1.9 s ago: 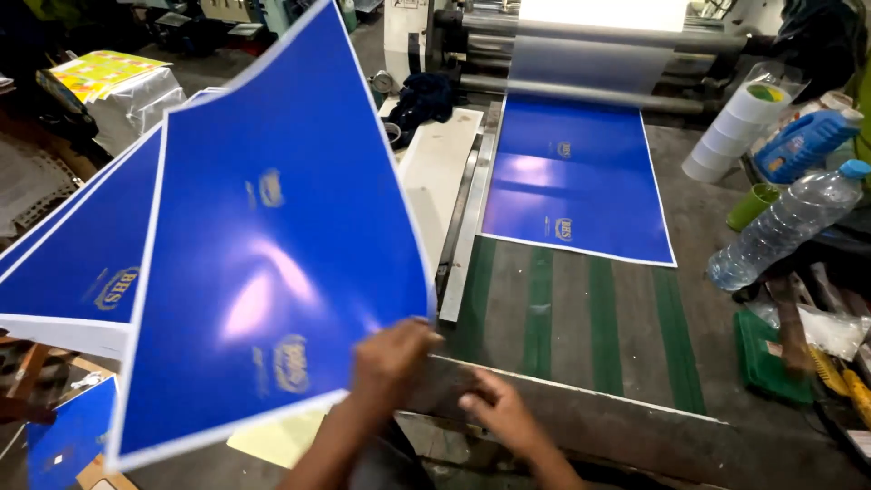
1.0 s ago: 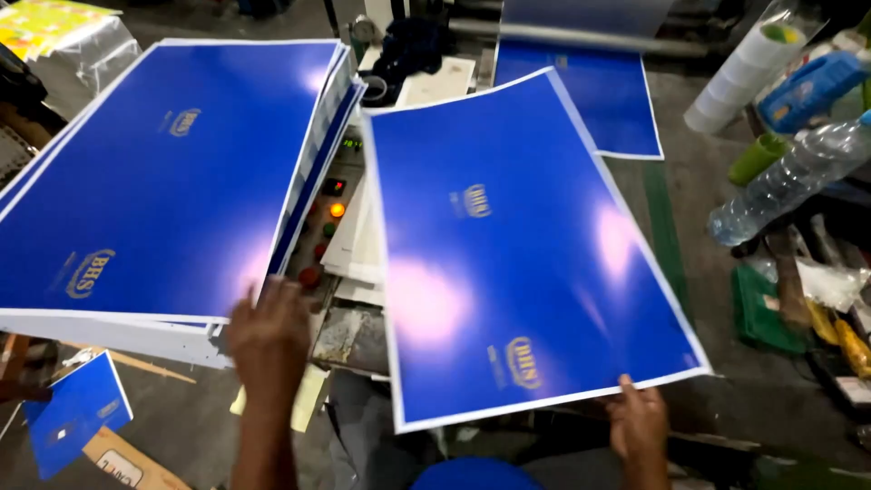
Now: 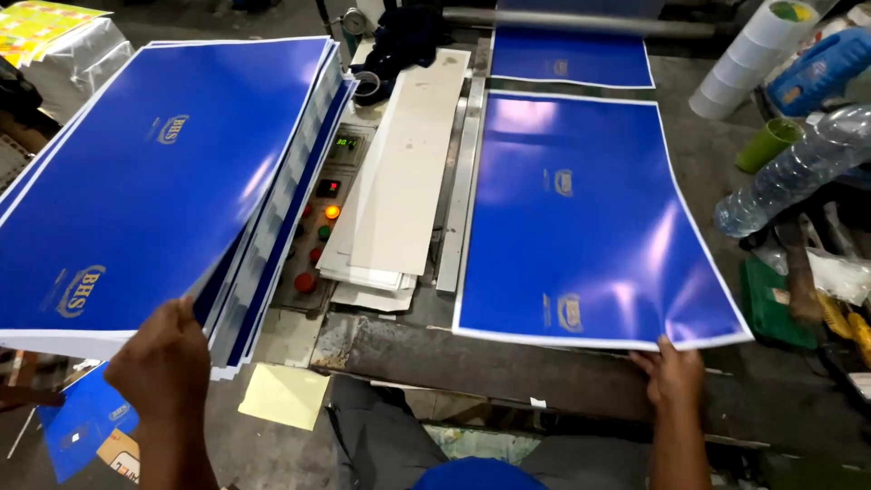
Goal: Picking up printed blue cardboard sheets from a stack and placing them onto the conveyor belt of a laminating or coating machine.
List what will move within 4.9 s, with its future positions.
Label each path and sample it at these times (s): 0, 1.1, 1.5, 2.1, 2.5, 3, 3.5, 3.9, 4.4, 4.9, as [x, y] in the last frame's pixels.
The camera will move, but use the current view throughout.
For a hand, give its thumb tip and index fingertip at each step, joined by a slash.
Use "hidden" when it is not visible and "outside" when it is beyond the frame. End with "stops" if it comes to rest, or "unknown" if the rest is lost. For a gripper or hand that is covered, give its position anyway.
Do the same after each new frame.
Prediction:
blue printed cardboard sheet: [585, 218] [563, 101] [563, 101] [563, 101] [563, 101] [563, 101] [563, 101] [563, 101] hidden hidden
blue printed cardboard sheet: [157, 177] [324, 251] [430, 244] [605, 271] [603, 259] [587, 217] [563, 169] stops
blue printed cardboard sheet: hidden [133, 190] [133, 190] [133, 190] [133, 190] [133, 190] [127, 178] [155, 225] [356, 254] [525, 247]
left hand: [183, 299]/[182, 322] [492, 363]/[484, 342] [268, 312]/[257, 308] [196, 331]/[187, 333] [217, 316]/[178, 310] [215, 331]/[174, 342] [127, 293]/[119, 307] [310, 311]/[305, 319] [476, 374]/[462, 340] [226, 331]/[167, 325]
right hand: [661, 338]/[667, 325] [463, 375]/[453, 372] [585, 348]/[583, 342] [726, 418]/[726, 406] [699, 409]/[697, 403] [659, 350]/[659, 339] [641, 361]/[645, 348] [524, 355]/[520, 337] [495, 369]/[486, 376] [647, 372]/[648, 363]

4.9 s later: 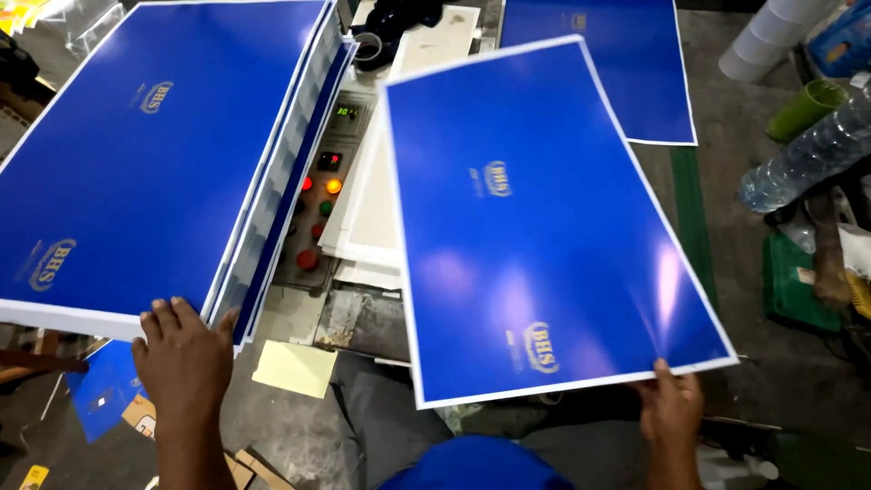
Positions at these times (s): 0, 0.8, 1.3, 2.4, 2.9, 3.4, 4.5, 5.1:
blue printed cardboard sheet: [531, 231] [602, 235] [603, 71] stops
blue printed cardboard sheet: [150, 157] [164, 156] [138, 163] [499, 240] [614, 252] [626, 271] [595, 177] [582, 16]
blue printed cardboard sheet: hidden hidden hidden [155, 158] [152, 166] hidden [181, 202] [310, 242]
left hand: [230, 311]/[174, 304] [185, 290]/[168, 317] [189, 296]/[182, 316] [262, 299]/[241, 287] [194, 305]/[182, 326] unknown
right hand: [656, 359]/[657, 350] [709, 389]/[712, 379] [680, 348]/[686, 341] [635, 360]/[635, 357] [736, 398]/[739, 384] [750, 431]/[750, 417] [674, 293]/[669, 290] [470, 388]/[465, 361]

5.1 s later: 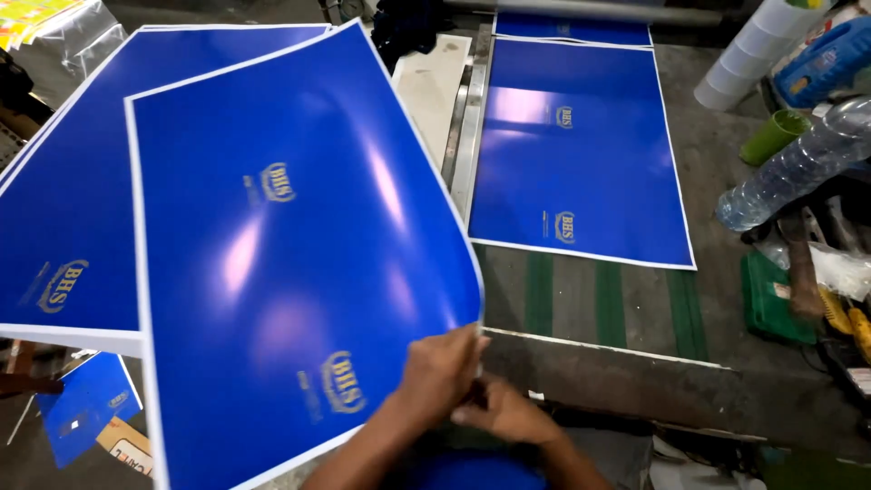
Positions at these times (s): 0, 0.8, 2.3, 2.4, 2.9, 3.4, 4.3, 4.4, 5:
blue printed cardboard sheet: [299, 259] [364, 247] [585, 277] [585, 276] [564, 257] [602, 212] [565, 28] stops
blue printed cardboard sheet: [88, 191] [88, 191] [145, 193] [140, 191] [138, 195] [163, 170] [151, 133] [188, 111] [348, 176]
left hand: [481, 345]/[476, 332] [472, 390]/[464, 347] [192, 310]/[180, 340] [189, 312]/[176, 342] [165, 309]/[161, 344] [162, 313]/[159, 323] [155, 340]/[153, 340] [237, 314]/[236, 310] [482, 344]/[472, 303]
right hand: [463, 401]/[458, 374] [516, 365]/[509, 365] [729, 417]/[729, 408] [728, 416]/[728, 407] [686, 394]/[684, 386] [695, 360]/[692, 352] [619, 182]/[636, 185] [577, 213]/[583, 206] [508, 325]/[503, 317]

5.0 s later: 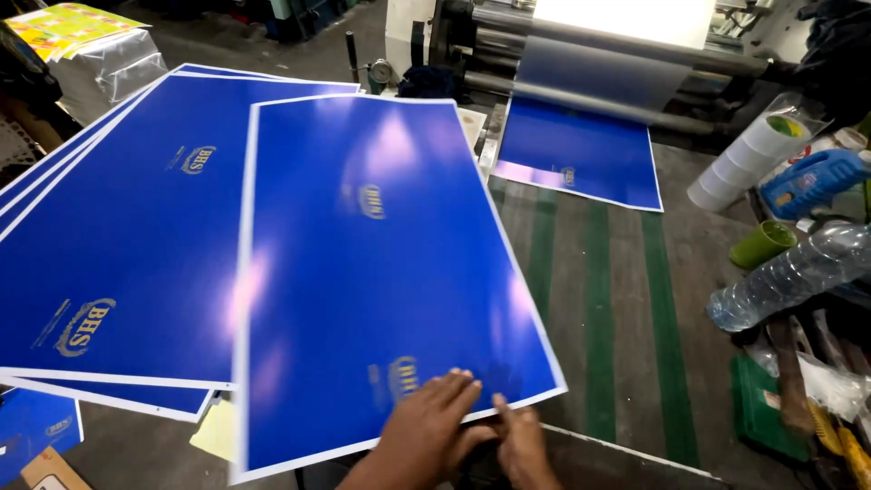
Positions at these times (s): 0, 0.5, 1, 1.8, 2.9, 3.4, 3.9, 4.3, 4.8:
blue printed cardboard sheet: [381, 272] [570, 295] [587, 262] [606, 166] [606, 166] [606, 166] [606, 166] [606, 166] hidden
blue printed cardboard sheet: [150, 225] [150, 225] [213, 215] [286, 251] [572, 315] [618, 330] [612, 264] [608, 213] [608, 213]
blue printed cardboard sheet: hidden hidden hidden [118, 221] [118, 221] [224, 220] [197, 220] [123, 186] [276, 294]
left hand: [474, 425]/[469, 380] [253, 385]/[221, 348] [223, 368]/[227, 343] [408, 379]/[417, 366] [222, 377]/[147, 365] [164, 366]/[125, 393] [140, 365]/[122, 380] [134, 366]/[146, 355] [449, 382]/[448, 378]
right hand: [498, 399]/[493, 389] [664, 441]/[669, 429] [653, 393]/[660, 384] [466, 407]/[468, 380] [659, 462]/[662, 449] outside [624, 398]/[623, 390] [594, 404]/[594, 391] [430, 437]/[428, 400]

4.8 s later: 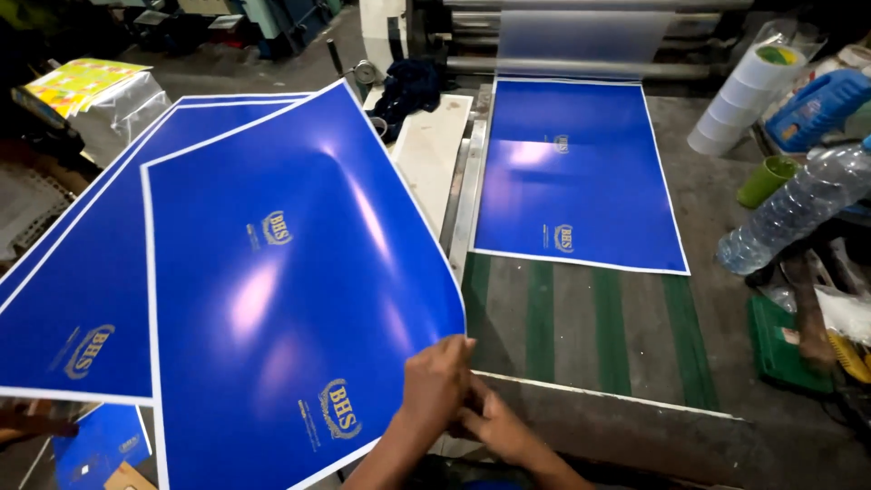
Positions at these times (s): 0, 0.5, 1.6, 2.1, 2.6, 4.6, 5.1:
blue printed cardboard sheet: [293, 286] [360, 294] [646, 275] [622, 218] [572, 115] stops
blue printed cardboard sheet: [95, 272] [95, 272] [195, 224] [182, 237] [192, 244] [607, 283] [609, 245]
blue printed cardboard sheet: hidden hidden hidden [270, 269] [270, 269] [187, 247] [203, 239]
left hand: [464, 351]/[464, 348] [441, 402]/[433, 370] [181, 425]/[155, 447] [175, 354]/[160, 376] [289, 352]/[293, 346] [227, 357]/[204, 380] [234, 345]/[222, 361]
right hand: [457, 408]/[452, 375] [544, 381]/[542, 373] [747, 467]/[745, 458] [670, 357]/[672, 348] [630, 354]/[644, 343] [782, 476]/[792, 457] [733, 446]/[738, 432]

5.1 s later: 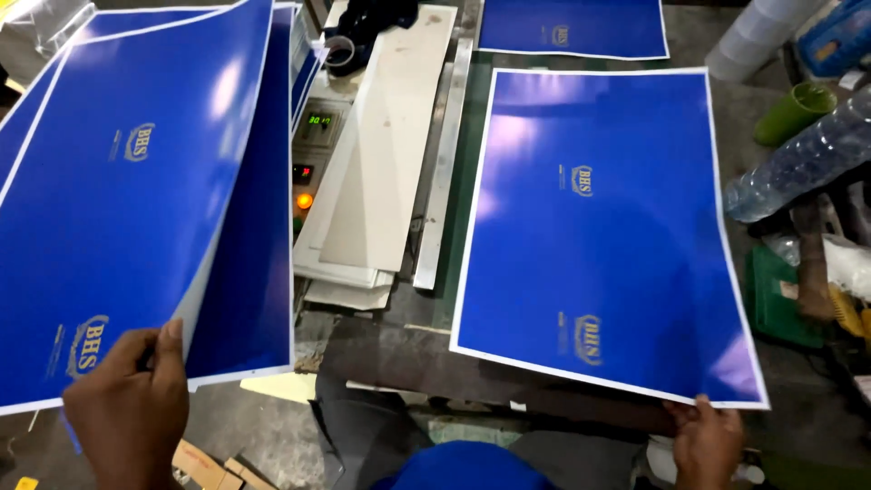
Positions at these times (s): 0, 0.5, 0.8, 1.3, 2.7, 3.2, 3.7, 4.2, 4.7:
blue printed cardboard sheet: [599, 225] [556, 172] [508, 145] [508, 145] [508, 145] [508, 145] [508, 145] [508, 145] hidden
blue printed cardboard sheet: [122, 204] [118, 216] [63, 235] [239, 282] [560, 288] [564, 219] [559, 187] stops
blue printed cardboard sheet: [252, 259] [252, 259] [252, 259] [252, 259] [149, 231] [135, 232] [115, 221] [349, 258] [537, 239]
blue printed cardboard sheet: hidden hidden hidden hidden hidden [269, 330] [269, 330] [269, 330] [100, 289]
left hand: [175, 326]/[164, 343] [191, 335]/[184, 347] [180, 339]/[180, 334] [482, 359]/[475, 340] [249, 333]/[241, 328] [229, 309]/[214, 322] [254, 326]/[254, 315] [471, 374]/[469, 346] [306, 382]/[281, 313]
right hand: [703, 395]/[709, 382] [653, 288]/[654, 279] [641, 297]/[654, 287] [484, 372]/[484, 350] [693, 430]/[699, 414] [666, 334]/[671, 327] [606, 346]/[618, 327] [457, 375]/[452, 361] [596, 366]/[607, 351]

